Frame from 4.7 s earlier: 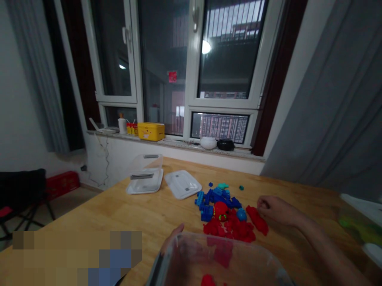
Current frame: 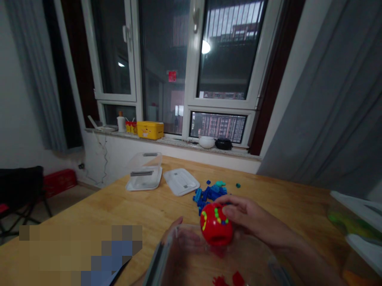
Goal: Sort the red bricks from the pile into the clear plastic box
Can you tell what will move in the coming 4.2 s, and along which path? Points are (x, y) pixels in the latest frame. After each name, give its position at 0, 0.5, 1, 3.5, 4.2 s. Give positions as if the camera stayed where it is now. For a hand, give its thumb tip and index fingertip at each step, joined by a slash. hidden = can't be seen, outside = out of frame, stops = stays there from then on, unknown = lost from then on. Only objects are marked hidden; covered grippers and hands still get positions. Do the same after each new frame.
red round puzzle toy with colored beads: (216, 225) (206, 279) (185, 275) stops
small bunch of red bricks: hidden (239, 223) hidden (239, 206) (246, 279)
right hand: (221, 213)/(213, 209) outside/(203, 282) (216, 244)/(210, 244) (237, 215)/(233, 205) outside

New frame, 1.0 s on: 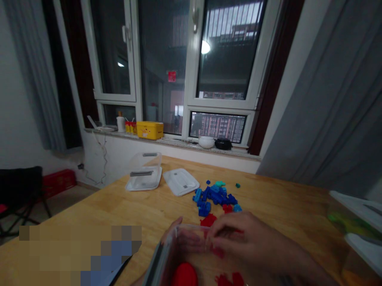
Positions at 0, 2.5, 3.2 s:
small bunch of red bricks: hidden (238, 206) (245, 278)
right hand: (215, 244)/(210, 244) (236, 214)/(232, 205) outside

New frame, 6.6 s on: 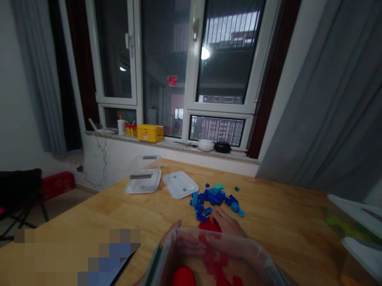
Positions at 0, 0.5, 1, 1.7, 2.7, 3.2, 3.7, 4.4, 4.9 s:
handful of red bricks: (211, 226) (210, 230) (216, 226) (238, 212) (210, 277) stops
pink and red toy pieces: hidden hidden hidden hidden hidden hidden hidden (226, 206) (242, 274)
left hand: (185, 218)/(199, 221) (185, 241)/(205, 241) (191, 239)/(204, 240) (187, 219)/(199, 225) (187, 226)/(196, 227) (183, 222)/(194, 235) (183, 222)/(202, 230) (184, 222)/(201, 229) (188, 225)/(198, 227)
right hand: (208, 235)/(210, 224) (210, 235)/(208, 228) (214, 231)/(212, 225) (234, 218)/(231, 217) outside (232, 221)/(227, 215) (232, 246)/(224, 239) (227, 209)/(228, 208) (246, 281)/(239, 266)

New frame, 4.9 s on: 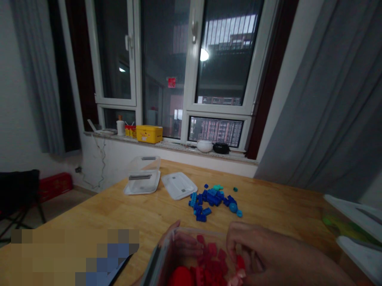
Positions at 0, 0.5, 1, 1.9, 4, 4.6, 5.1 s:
red square bricks: (217, 252) (217, 252) (217, 252) (214, 247) (218, 269) (220, 282) hidden
right hand: (242, 279)/(236, 265) (240, 281)/(229, 258) (229, 234)/(222, 224) (223, 246)/(215, 242) (235, 267)/(223, 249) (224, 235)/(220, 235) unknown

